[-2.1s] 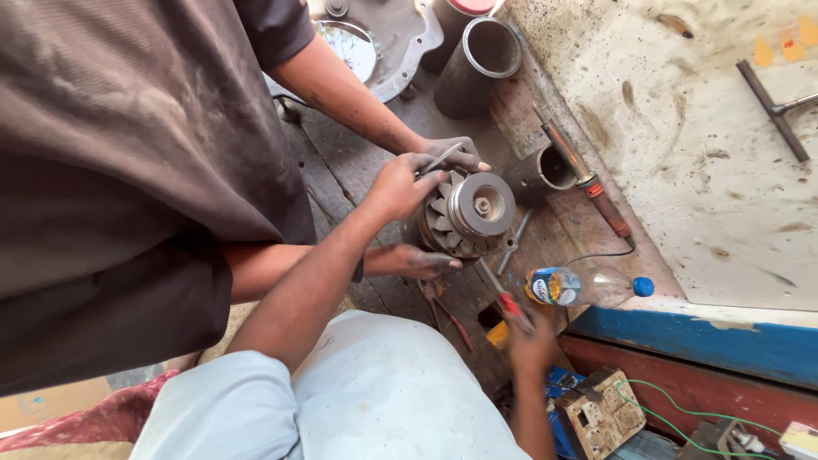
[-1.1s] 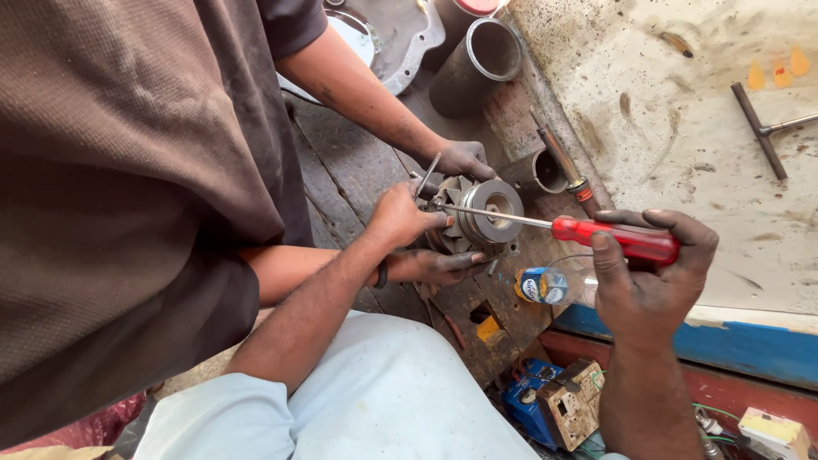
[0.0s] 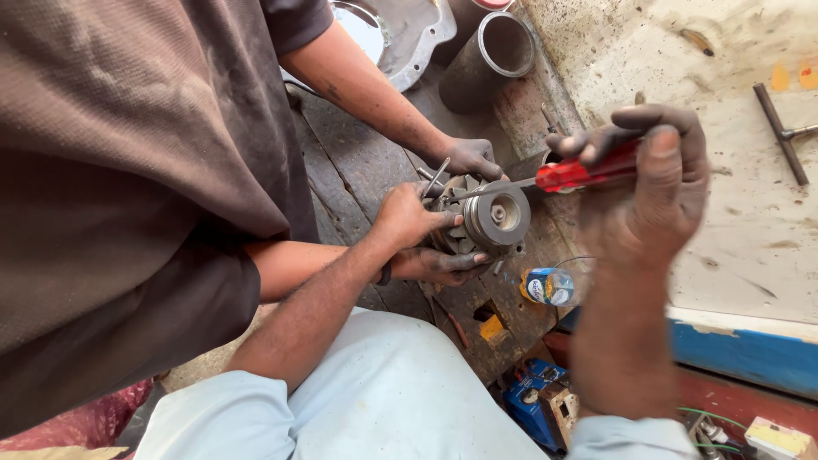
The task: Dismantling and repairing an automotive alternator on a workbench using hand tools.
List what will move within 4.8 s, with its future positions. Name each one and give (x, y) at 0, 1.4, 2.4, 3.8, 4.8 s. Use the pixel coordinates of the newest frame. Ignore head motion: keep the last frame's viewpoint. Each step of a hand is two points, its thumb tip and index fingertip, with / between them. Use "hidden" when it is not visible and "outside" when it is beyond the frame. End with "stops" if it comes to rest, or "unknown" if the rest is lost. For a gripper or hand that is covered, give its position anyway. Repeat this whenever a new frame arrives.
red-handled screwdriver: (556, 178) (545, 184) (541, 150) (546, 140) (555, 150)
long thin metal bolt: (437, 175) (413, 203) (393, 166) stops
left hand: (457, 221)/(441, 197) (388, 204)/(397, 199) (490, 182)/(493, 169) (542, 165)/(541, 133) (546, 189)/(541, 164)
right hand: (654, 144)/(626, 134) (630, 162)/(594, 178) (641, 82)/(604, 86) (600, 93)/(571, 92) (622, 114)/(590, 105)

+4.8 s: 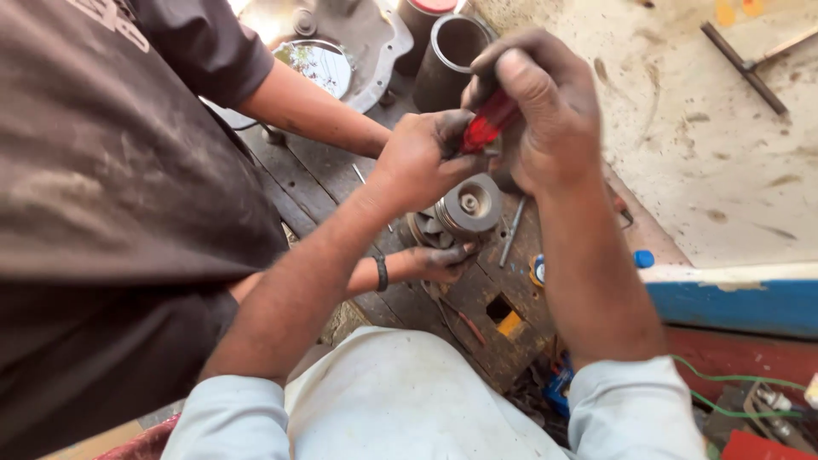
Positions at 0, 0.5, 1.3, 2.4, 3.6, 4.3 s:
red-handled screwdriver: (481, 133) (479, 131) (464, 129) (467, 125) (470, 136) (458, 134)
left hand: (495, 172)/(488, 148) (464, 168)/(458, 160) (429, 190)/(432, 181) (495, 145)/(462, 115) (471, 155)/(463, 118) (427, 183)/(431, 172)
right hand: (510, 84)/(482, 83) (495, 46)/(474, 62) (492, 57)/(476, 58) (491, 76)/(464, 60) (497, 51)/(476, 52) (491, 73)/(471, 71)

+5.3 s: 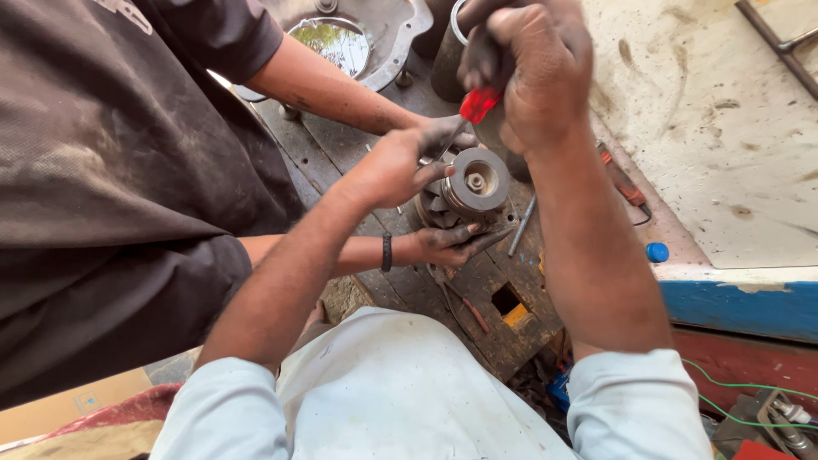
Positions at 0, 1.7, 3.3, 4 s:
red-handled screwdriver: (474, 109) (454, 117) (472, 88) (477, 88)
left hand: (448, 169)/(458, 135) (480, 98)/(486, 64) (500, 101)/(461, 41) (474, 122)/(472, 98)
right hand: (508, 15)/(481, 25) (412, 43)/(428, 6) (485, 59)/(498, 21) (481, 47)/(506, 6)

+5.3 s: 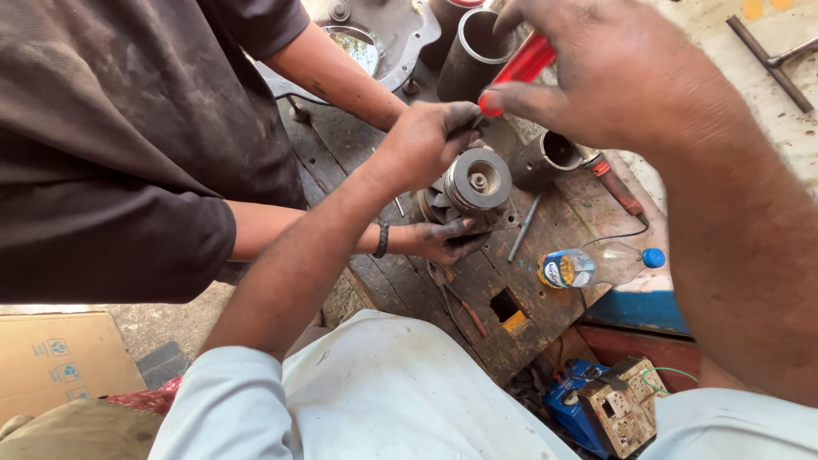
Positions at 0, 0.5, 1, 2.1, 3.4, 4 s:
red-handled screwdriver: (496, 97) (482, 93) (502, 104) (707, 272) (513, 310) (499, 307)
left hand: (481, 140)/(482, 117) (490, 135)/(481, 129) (488, 149)/(473, 129) (434, 183)/(433, 167) (441, 178)/(422, 183) (440, 172)/(426, 175)
right hand: (497, 86)/(515, 21) (497, 81)/(529, 27) (499, 70)/(525, 22) (753, 319)/(760, 318) (508, 329)/(511, 331) (496, 328)/(495, 328)

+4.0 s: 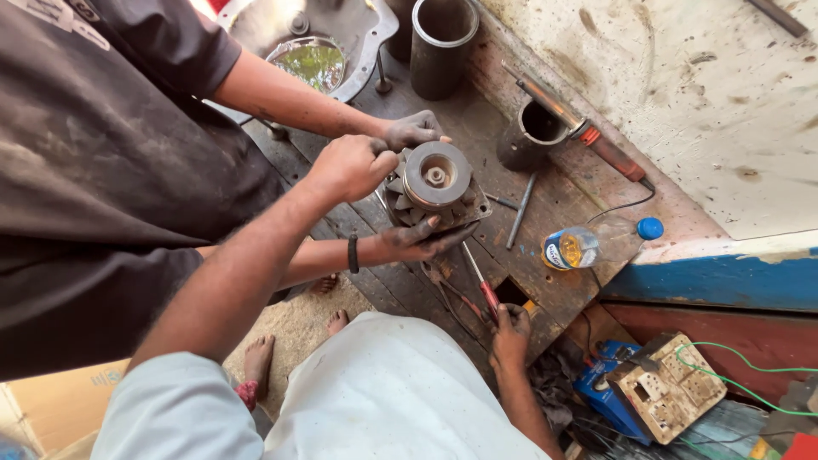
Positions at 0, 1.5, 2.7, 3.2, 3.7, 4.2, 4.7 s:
red-handled screwdriver: (486, 289) (480, 292) (479, 269) stops
long thin metal bolt: (381, 201) (381, 201) (381, 201) (381, 201) (365, 250) (480, 321) (577, 168)
pliers with worn red grips: (455, 298) (455, 298) (455, 298) (455, 298) (455, 298) (455, 298) (436, 297)
left hand: (393, 162)/(385, 168) (324, 46)/(307, 41) (363, 352)/(365, 335) (302, 379)/(304, 362) (314, 364)/(316, 347) (493, 351)/(518, 322) (563, 184)/(546, 189)
right hand: (504, 307)/(505, 308) (479, 314)/(487, 302) (424, 290)/(429, 268) (359, 238)/(365, 212) (393, 270)/(400, 256) (517, 349)/(512, 343) (439, 333)/(457, 306)

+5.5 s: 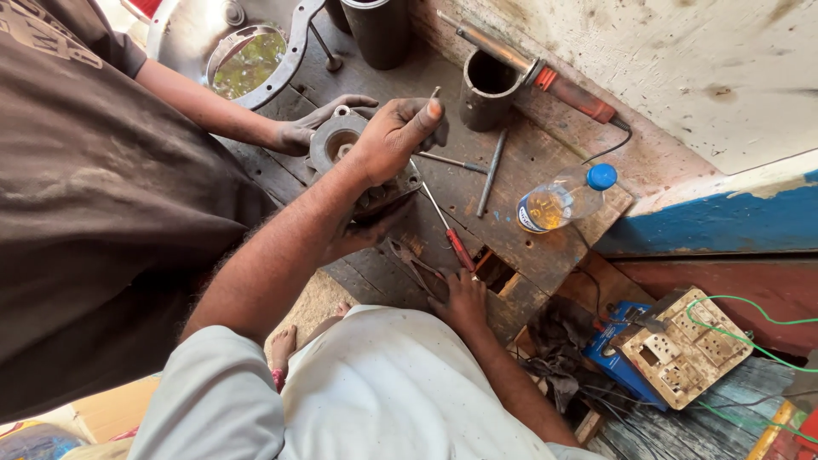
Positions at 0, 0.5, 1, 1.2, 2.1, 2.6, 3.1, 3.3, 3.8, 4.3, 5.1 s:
long thin metal bolt: (433, 97) (415, 106) hidden hidden hidden hidden (460, 188) (464, 183) (446, 145) (444, 169) (467, 180)
pliers with worn red grips: (421, 270) (427, 271) (445, 276) (453, 277) (499, 199) (403, 201) (421, 266) (437, 270) (481, 308) (408, 236) (462, 253)
left hand: (439, 104)/(439, 143) (431, 108)/(412, 148) (433, 150)/(430, 141) (422, 158)/(431, 148) (415, 152)/(425, 150) (425, 173)/(429, 163) (426, 188)/(435, 181) (429, 186)/(435, 179) (430, 170)/(440, 159) (430, 180)/(438, 172) (436, 173)/(438, 170)
right hand: (431, 303)/(443, 271) (440, 302)/(451, 291) (461, 311)/(461, 300) (468, 312)/(469, 302) (497, 273)/(533, 212) (440, 264)/(453, 208) (436, 308)/(474, 270) (441, 302)/(481, 282) (449, 325)/(509, 306) (407, 285)/(447, 247) (436, 285)/(496, 258)

